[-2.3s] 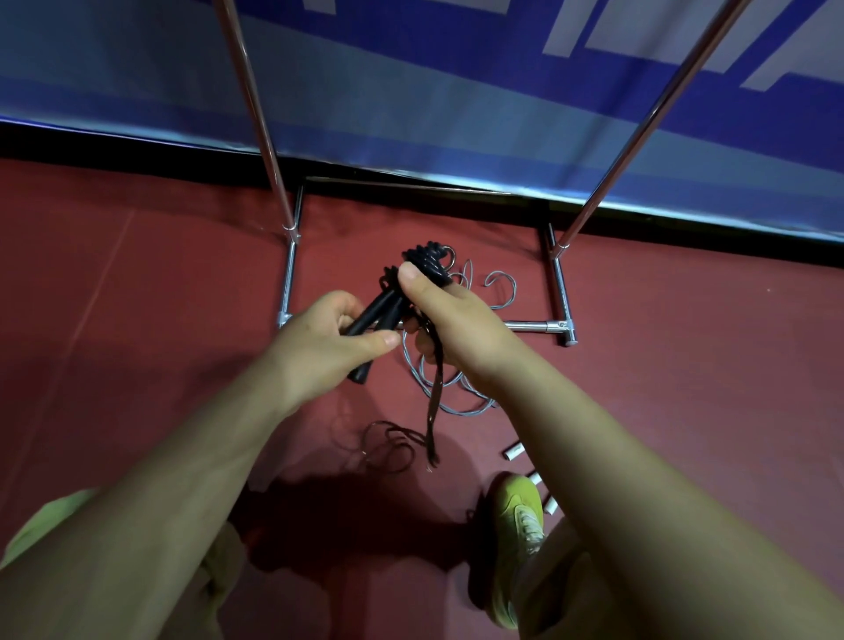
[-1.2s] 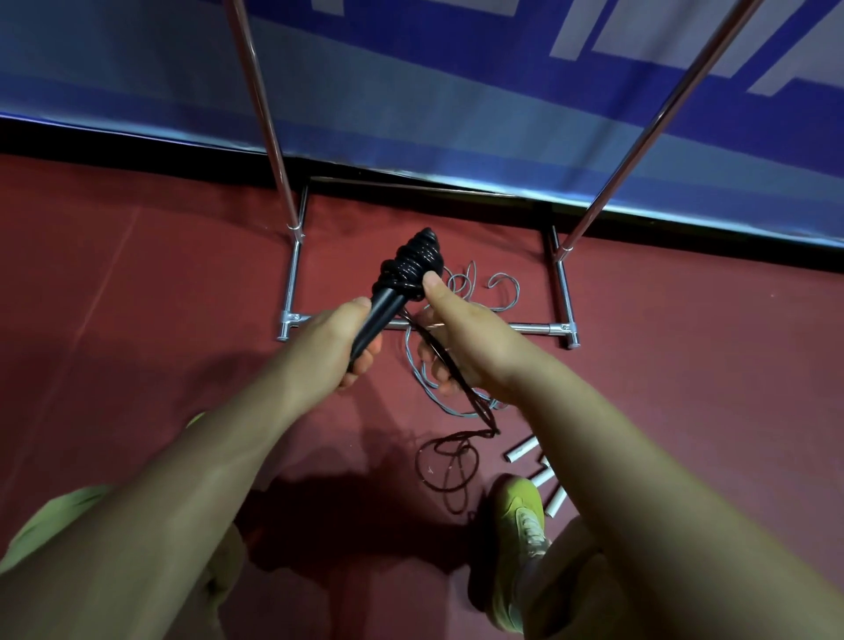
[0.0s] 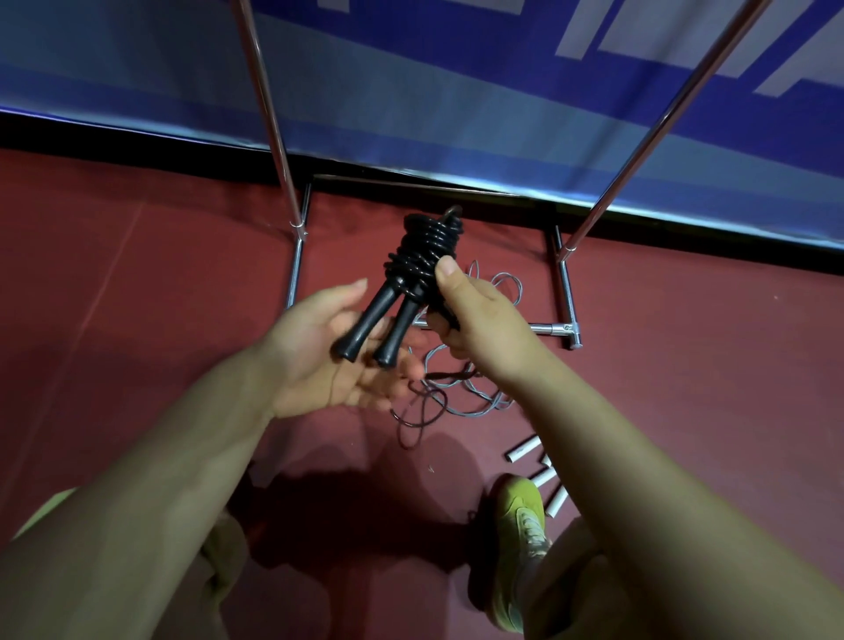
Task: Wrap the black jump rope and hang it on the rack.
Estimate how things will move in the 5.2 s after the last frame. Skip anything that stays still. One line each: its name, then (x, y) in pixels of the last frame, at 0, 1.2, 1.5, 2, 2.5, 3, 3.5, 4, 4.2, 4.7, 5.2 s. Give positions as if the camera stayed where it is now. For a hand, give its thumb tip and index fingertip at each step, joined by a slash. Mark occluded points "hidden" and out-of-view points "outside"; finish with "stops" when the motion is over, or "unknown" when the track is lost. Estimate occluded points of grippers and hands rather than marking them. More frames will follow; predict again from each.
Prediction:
black jump rope: (415, 264) (416, 291) (409, 276) (403, 269) (392, 265) (404, 282) (405, 291) (424, 280) (426, 288) (419, 288) (408, 285)
left hand: (375, 285)/(427, 349) (393, 320)/(371, 327) (406, 298)/(407, 331) (370, 271)/(401, 339) (356, 276)/(383, 325) (407, 317)/(377, 335) (414, 333)/(410, 343) (393, 297)/(422, 341) (401, 306)/(421, 339) (393, 303)/(403, 332) (392, 321)/(373, 315)
right hand: (434, 258)/(421, 313) (408, 291)/(405, 310) (411, 286)/(414, 302) (410, 277)/(416, 322) (411, 277)/(415, 328) (405, 288)/(396, 319) (402, 273)/(399, 292) (431, 254)/(415, 277) (430, 265)/(408, 306) (432, 272)/(415, 309) (419, 273)/(396, 305)

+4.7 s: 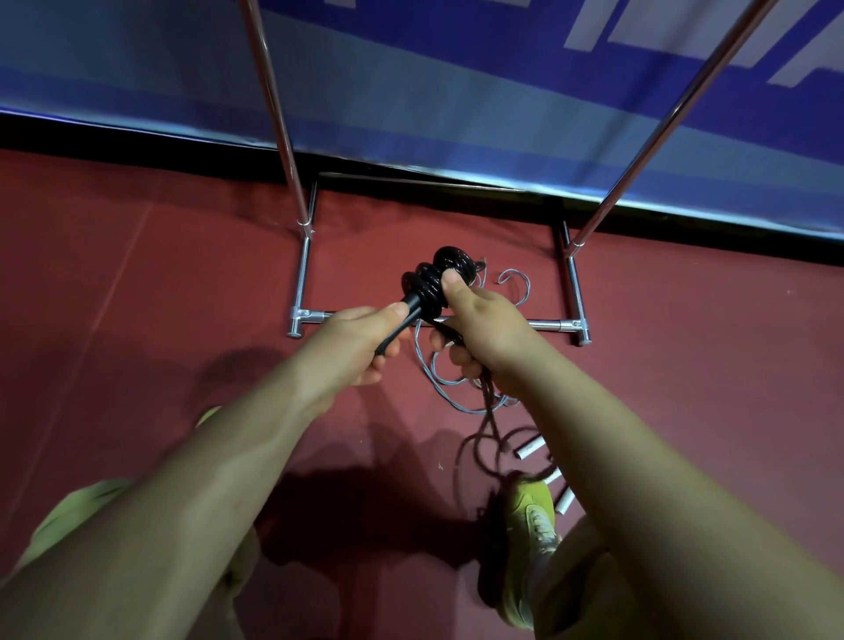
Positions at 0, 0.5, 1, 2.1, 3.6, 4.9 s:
left hand: (404, 300)/(414, 330) (403, 319)/(383, 312) (391, 293)/(425, 352) (389, 302)/(385, 335) (387, 283)/(410, 336) (414, 324)/(387, 309)
right hand: (443, 268)/(425, 306) (430, 270)/(407, 302) (434, 272)/(417, 291) (434, 280)/(433, 348) (435, 267)/(434, 343) (404, 289)/(417, 330)

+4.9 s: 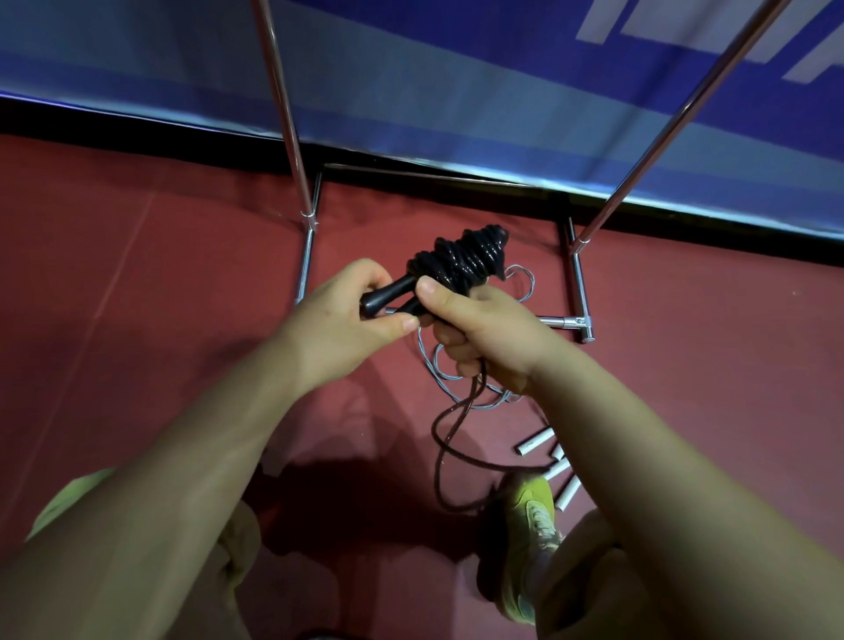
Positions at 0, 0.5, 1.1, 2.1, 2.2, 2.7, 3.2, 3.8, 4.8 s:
black jump rope: (444, 267) (442, 264) (439, 281) (438, 286) (437, 285) (430, 280) (431, 291) (419, 286) (416, 287)
left hand: (421, 318)/(394, 301) (403, 280)/(420, 347) (414, 296)/(390, 327) (396, 265)/(429, 346) (394, 272)/(429, 349) (398, 292)/(412, 321) (401, 303)/(407, 299) (424, 332)/(391, 317) (390, 279)/(404, 328)
right hand: (412, 281)/(424, 323) (429, 280)/(444, 350) (430, 268)/(428, 336) (441, 277)/(490, 342) (441, 275)/(493, 340) (436, 262)/(431, 320) (433, 283)/(426, 318) (424, 274)/(457, 315) (428, 286)/(463, 343)

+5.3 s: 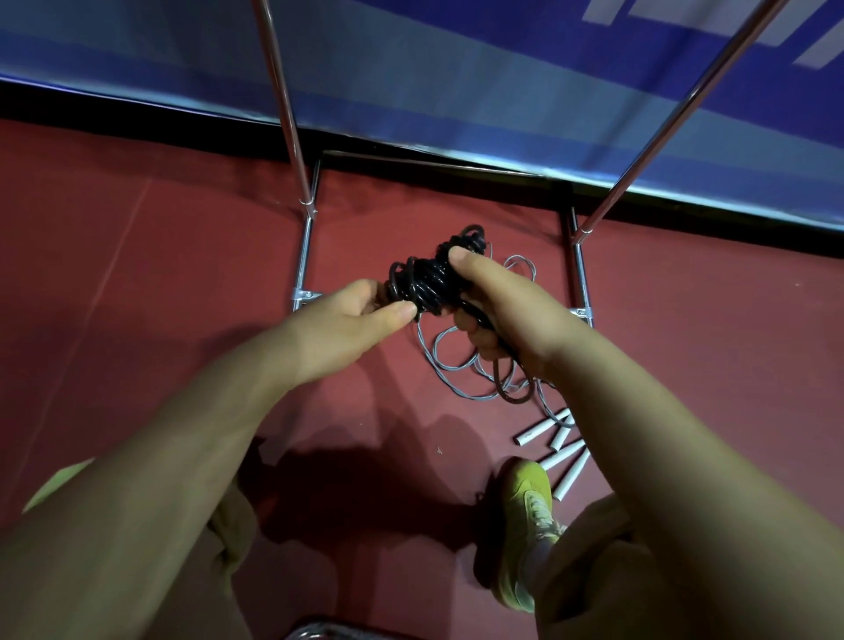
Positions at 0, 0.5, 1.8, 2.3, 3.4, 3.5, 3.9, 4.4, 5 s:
black jump rope: (425, 282) (422, 303) (385, 283) (391, 298) (379, 282) (382, 284) (390, 298) (402, 322) (403, 338)
left hand: (419, 307)/(405, 311) (409, 296)/(434, 322) (397, 268)/(408, 288) (417, 313)/(419, 292) (407, 292)/(410, 277) (410, 295)/(414, 277) (432, 327)/(422, 290) (431, 343)/(430, 269) (428, 357)/(446, 286)
right hand: (440, 254)/(442, 310) (437, 261)/(438, 309) (458, 250)/(470, 258) (436, 276)/(423, 246) (442, 259)/(453, 213) (450, 248)/(452, 206) (441, 264)/(416, 245) (447, 300)/(441, 318) (440, 312)/(439, 329)

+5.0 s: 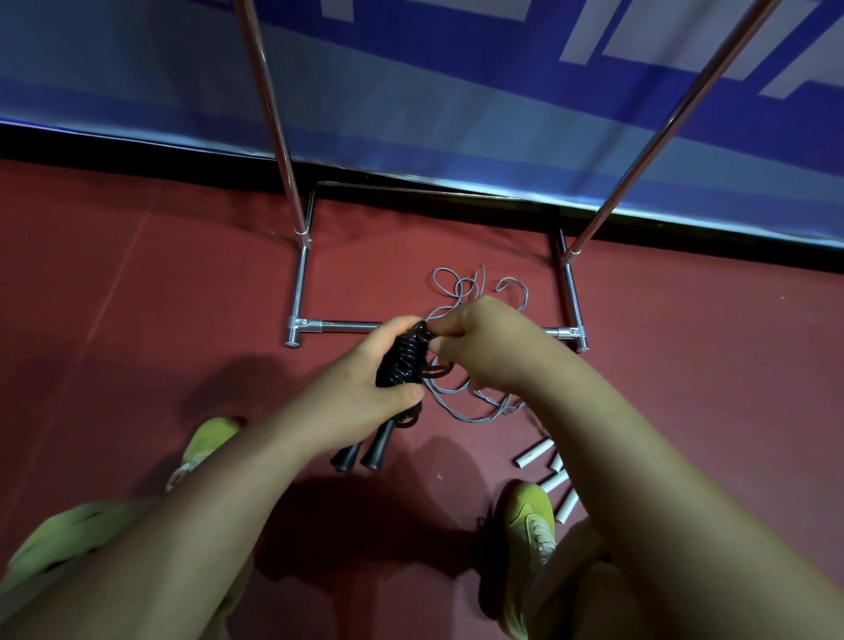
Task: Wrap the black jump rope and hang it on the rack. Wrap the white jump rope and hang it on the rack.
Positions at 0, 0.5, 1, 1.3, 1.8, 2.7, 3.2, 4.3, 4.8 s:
black jump rope: (400, 369) (395, 346) (376, 344) (385, 342) (407, 360) outside hidden hidden hidden
left hand: (424, 389)/(440, 320) (421, 364)/(420, 284) (396, 368)/(405, 308) (400, 365)/(409, 303) (435, 378)/(433, 332) outside/(687, 81) unknown
right hand: (434, 343)/(435, 359) (418, 310)/(415, 290) (413, 312)/(408, 307) (415, 307)/(417, 303) (409, 312)/(416, 320) outside unknown

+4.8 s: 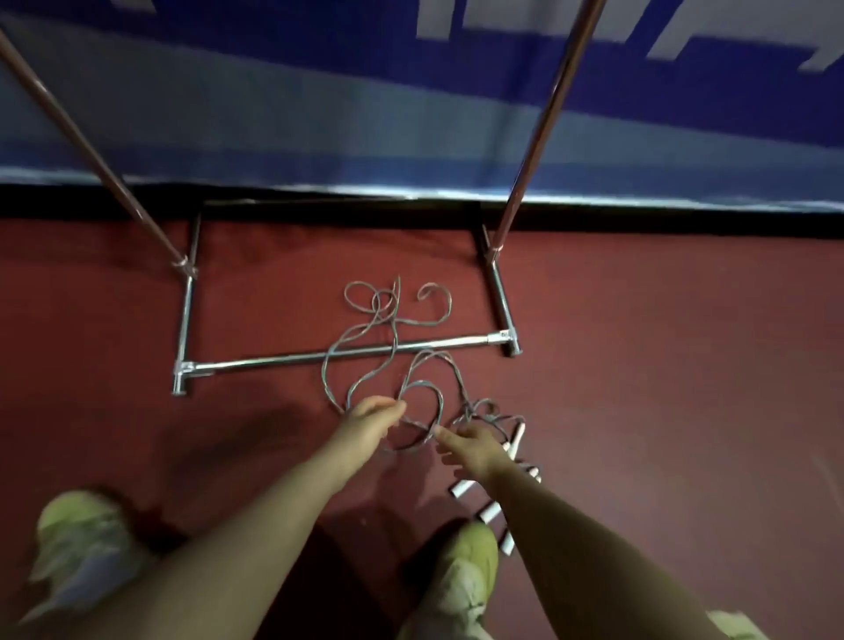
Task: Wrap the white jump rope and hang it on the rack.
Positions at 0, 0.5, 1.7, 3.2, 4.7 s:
white jump rope with gray cord: (508, 519) (516, 477) (218, 588) outside outside
left hand: (402, 402)/(403, 402) (391, 472)/(396, 477) (303, 442)/(316, 464) outside/(121, 609) outside/(44, 469)
right hand: (432, 427)/(434, 445) (486, 455)/(493, 470) (340, 323)/(293, 349) (47, 378)/(177, 443) (116, 336)/(118, 393)

